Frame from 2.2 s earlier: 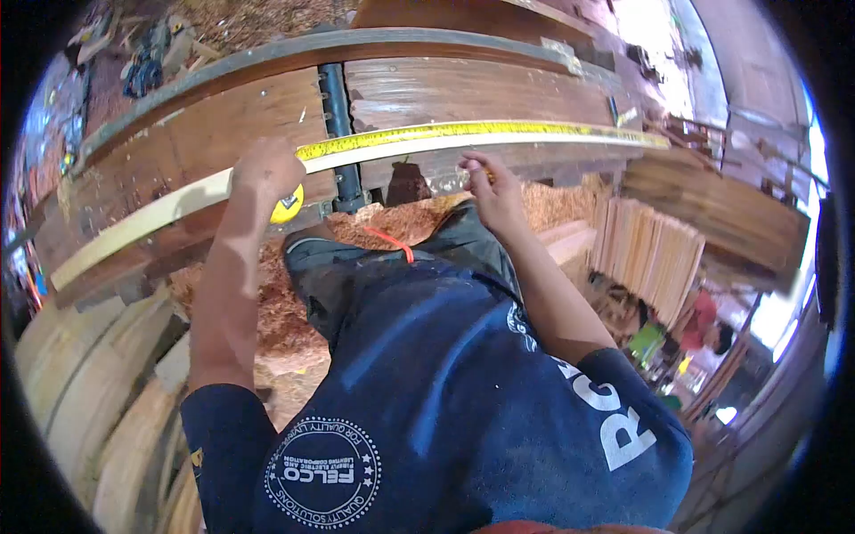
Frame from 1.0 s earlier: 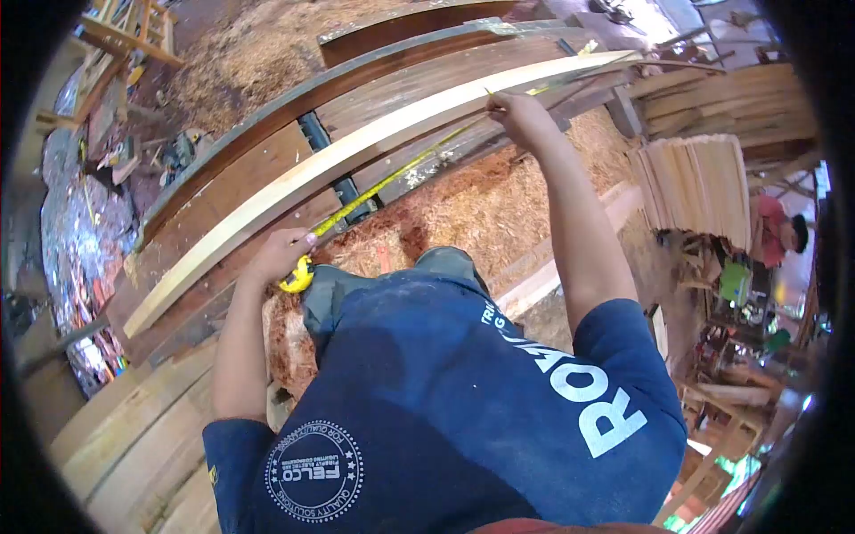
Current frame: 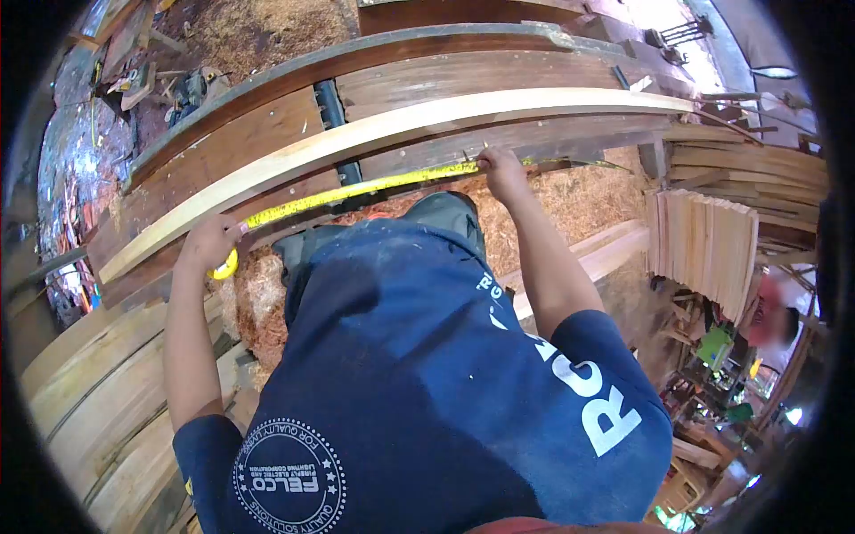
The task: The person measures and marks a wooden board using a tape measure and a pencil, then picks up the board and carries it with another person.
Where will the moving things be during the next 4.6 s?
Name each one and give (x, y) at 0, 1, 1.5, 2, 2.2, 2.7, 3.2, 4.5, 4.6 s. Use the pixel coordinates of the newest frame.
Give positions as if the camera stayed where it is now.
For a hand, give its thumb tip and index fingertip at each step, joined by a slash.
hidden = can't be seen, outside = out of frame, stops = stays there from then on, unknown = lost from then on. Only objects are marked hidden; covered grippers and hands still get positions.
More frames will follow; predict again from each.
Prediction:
yellow tape measure: (224, 264) (187, 229) (197, 220) (202, 218) (204, 217) (204, 217) (201, 219) (197, 232) (197, 232)
yellow-orange pencil: (486, 148) (509, 78) (518, 82) (520, 85) (520, 84) (520, 84) (494, 85) (312, 154) (312, 154)
left hand: (243, 228)/(233, 239) (201, 199)/(191, 210) (207, 193)/(195, 208) stops
right hand: (480, 161)/(482, 159) (507, 93)/(504, 91) (515, 98)/(511, 95) (518, 101)/(515, 95) (519, 103)/(515, 96) (517, 103)/(515, 97) (480, 107)/(484, 97) (302, 158)/(308, 155) (303, 159)/(308, 155)

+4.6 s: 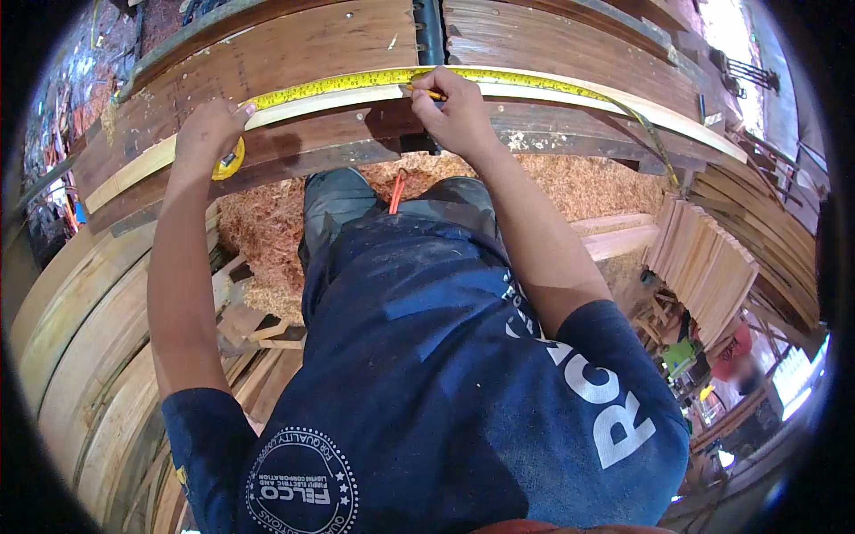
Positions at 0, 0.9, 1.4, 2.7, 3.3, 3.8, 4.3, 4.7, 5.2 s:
yellow tape measure: (228, 160) (228, 160) (228, 159) (157, 204) (156, 200) (154, 200) (153, 198) (159, 188) (164, 191)
yellow-orange pencil: (429, 93) (426, 94) (427, 95) (463, 48) (461, 50) (461, 51) (414, 63) (369, 77) (283, 109)
right hand: (416, 96)/(421, 92) (415, 95)/(421, 93) (415, 97)/(420, 96) (443, 77)/(452, 72) (442, 78)/(450, 74) (443, 78)/(450, 74) (443, 78)/(450, 73) (340, 76)/(342, 58) (268, 115)/(275, 110)

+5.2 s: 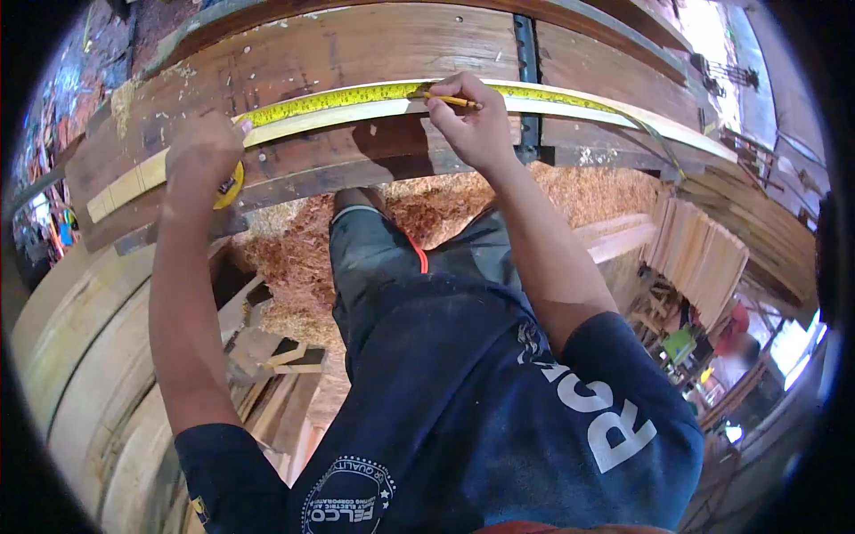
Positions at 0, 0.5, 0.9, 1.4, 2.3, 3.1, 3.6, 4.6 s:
yellow tape measure: (228, 187) (227, 187) (227, 186) (223, 183) (156, 222) (135, 230) (135, 226) (140, 218)
yellow-orange pencil: (452, 100) (443, 107) (443, 108) (444, 111) (511, 96) (489, 83) (491, 84) (416, 100)
left hand: (247, 132)/(223, 137) (246, 128)/(222, 140) (243, 124)/(220, 138) (246, 124)/(222, 136) (171, 162)/(157, 167) (152, 172)/(134, 183) (150, 171)/(131, 181) (149, 163)/(139, 162)
right hand: (432, 103)/(436, 99) (428, 110)/(437, 107) (428, 107)/(435, 106) (431, 112)/(440, 109) (494, 90)/(502, 86) (464, 92)/(472, 88) (463, 90)/(473, 85) (379, 91)/(387, 71)

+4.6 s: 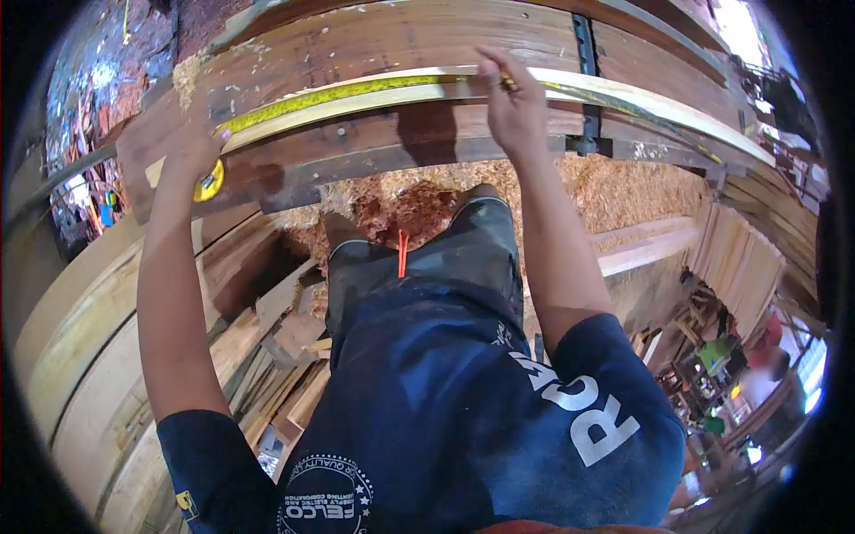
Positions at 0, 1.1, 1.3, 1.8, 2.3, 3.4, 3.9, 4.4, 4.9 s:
yellow tape measure: (208, 182) (212, 179) (212, 180) (213, 179) (213, 177) (345, 273) (179, 268) (149, 223) (146, 223)
yellow-orange pencil: (506, 81) (382, 103) (381, 103) (381, 103) (386, 103) (525, 192) (402, 216) (409, 136) (418, 58)
left hand: (223, 128)/(210, 127) (227, 132)/(212, 135) (227, 132)/(213, 135) (227, 130)/(216, 139) (228, 128)/(213, 137) (387, 250)/(374, 257) (197, 252)/(197, 243) (158, 172)/(149, 176) (154, 174)/(147, 166)
right hand: (475, 70)/(480, 54) (366, 106)/(374, 101) (365, 105)/(375, 100) (365, 105)/(376, 103) (366, 107)/(378, 105) (510, 219)/(518, 212) (383, 236)/(395, 237) (403, 86)/(420, 82) (396, 88)/(410, 83)

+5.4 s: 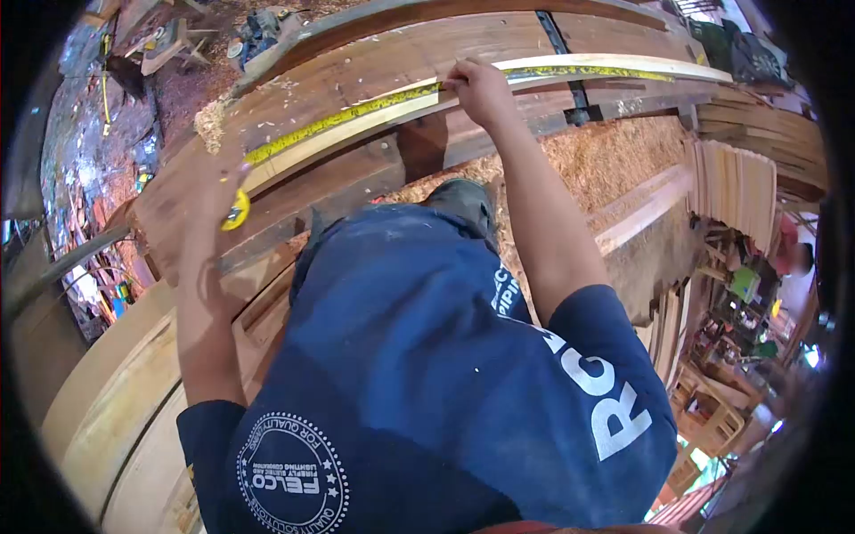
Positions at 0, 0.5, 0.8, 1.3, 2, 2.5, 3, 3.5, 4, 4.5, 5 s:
yellow tape measure: (235, 211) (196, 247) (195, 249) (237, 219) (202, 238) (205, 235) (198, 240) (204, 242) stops
yellow-orange pencil: (462, 60) (470, 60) (466, 60) (459, 62) (479, 55) stops
left hand: (247, 168)/(226, 169) (194, 217)/(176, 202) (196, 214)/(184, 203) (245, 174)/(230, 182) (209, 203)/(192, 215) (212, 201)/(193, 212) (210, 203)/(196, 214) (211, 201)/(200, 204) (212, 202)/(195, 214) (210, 202)/(198, 204) (210, 202)/(196, 200)
right hand: (450, 81)/(453, 80) (464, 79)/(464, 74) (457, 80)/(458, 75) (450, 81)/(455, 78) (470, 74)/(474, 71) stops

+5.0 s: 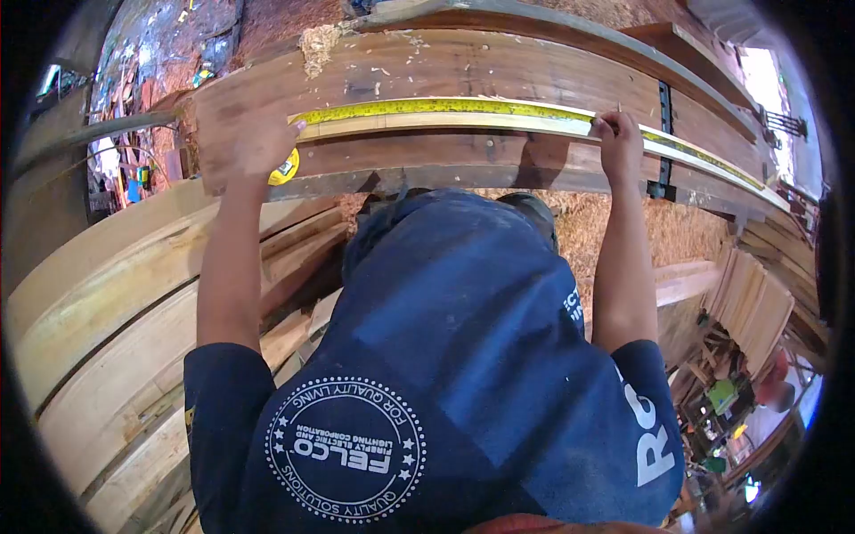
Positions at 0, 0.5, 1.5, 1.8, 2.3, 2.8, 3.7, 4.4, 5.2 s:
yellow-orange pencil: (619, 111) (603, 110) (570, 109) (568, 106) (582, 98) (584, 99) (584, 101) (536, 125) (545, 109)
left hand: (302, 126)/(284, 116) (304, 121)/(287, 120) (298, 124)/(281, 122) (300, 123)/(294, 110) (299, 124)/(286, 117) (309, 119)/(289, 110) (305, 120)/(289, 113) (302, 121)/(298, 101) (297, 119)/(288, 105)
right hand: (601, 121)/(605, 119) (592, 123)/(603, 123) (563, 118)/(570, 119) (561, 117)/(573, 113) (561, 116)/(574, 114) (561, 116)/(573, 115) (554, 116)/(569, 104) (523, 124)/(530, 103) (529, 109)/(536, 90)

